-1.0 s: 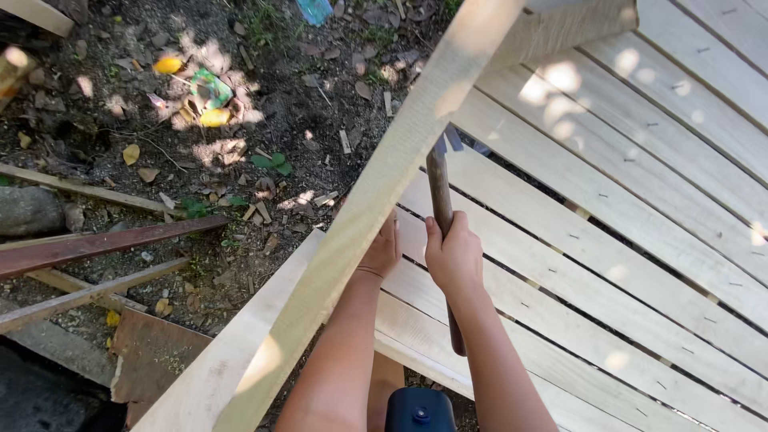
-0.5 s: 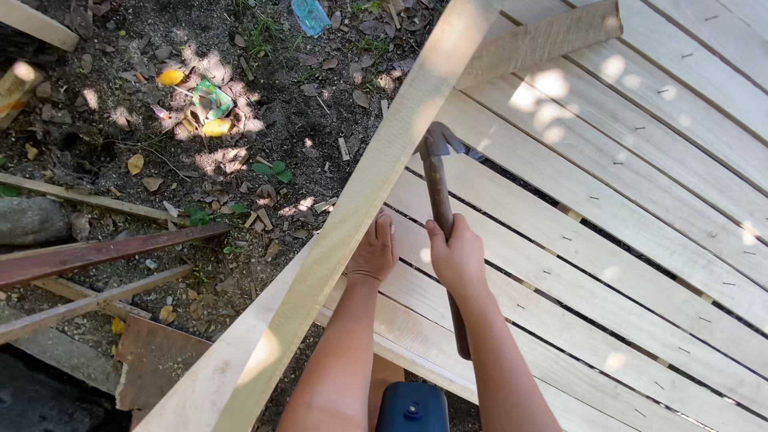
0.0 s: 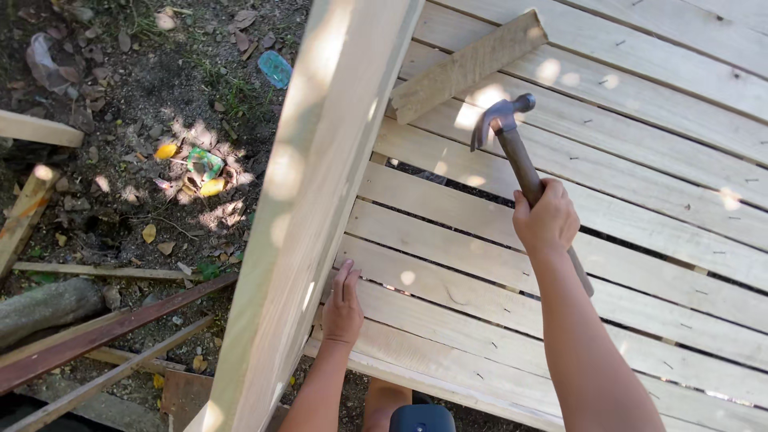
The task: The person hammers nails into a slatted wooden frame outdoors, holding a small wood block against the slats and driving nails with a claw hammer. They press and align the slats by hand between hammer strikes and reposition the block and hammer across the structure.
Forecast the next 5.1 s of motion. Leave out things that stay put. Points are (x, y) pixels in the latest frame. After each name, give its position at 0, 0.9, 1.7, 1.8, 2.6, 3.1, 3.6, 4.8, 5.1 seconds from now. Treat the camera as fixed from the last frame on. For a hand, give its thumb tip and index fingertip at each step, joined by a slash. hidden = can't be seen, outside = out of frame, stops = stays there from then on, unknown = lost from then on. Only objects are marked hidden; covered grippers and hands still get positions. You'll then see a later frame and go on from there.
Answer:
claw hammer with wooden handle: (528, 182) (536, 164) (536, 176) (538, 175) (542, 172) (576, 171) (583, 117) (574, 112) (557, 137)
small wood block: (468, 67) (468, 67) (474, 85) (473, 58) (456, 79) (452, 103) (464, 103) (453, 102) (450, 105)
left hand: (353, 286)/(357, 265) (403, 229)/(405, 197) (459, 148)/(435, 114) (472, 137)/(445, 103) (476, 118)/(445, 88) (487, 124)/(448, 101) (487, 112)/(456, 98) (479, 113)/(443, 100) (477, 116)/(439, 102)
right hand: (517, 195)/(539, 185) (490, 161)/(473, 144) (526, 190)/(550, 173) (531, 186)/(553, 174) (525, 183)/(531, 188) (566, 205)/(566, 200) (592, 170)/(611, 146) (579, 160)/(601, 148) (560, 176)/(582, 166)

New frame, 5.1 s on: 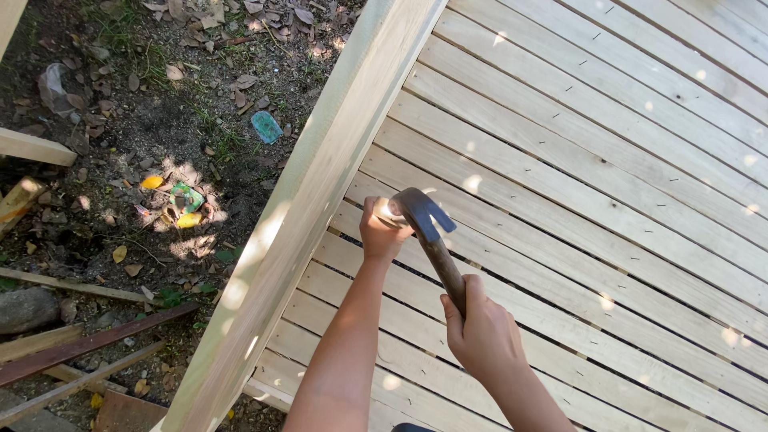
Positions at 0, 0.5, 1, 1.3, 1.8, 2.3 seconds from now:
claw hammer with wooden handle: (445, 266) (489, 255) (495, 230) (483, 242) (495, 254) (492, 264)
small wood block: (389, 216) (394, 211) (412, 161) (412, 166) (417, 207) (408, 211)
left hand: (414, 220)/(387, 204) (415, 214)/(387, 191) (432, 180)/(402, 154) (426, 181)/(400, 155) (428, 214)/(409, 197) (426, 214)/(404, 195)
right hand: (442, 295)/(460, 289) (476, 283)/(484, 286) (482, 260)/(482, 269) (471, 269)/(472, 281) (474, 279)/(492, 270) (477, 302)/(485, 302)

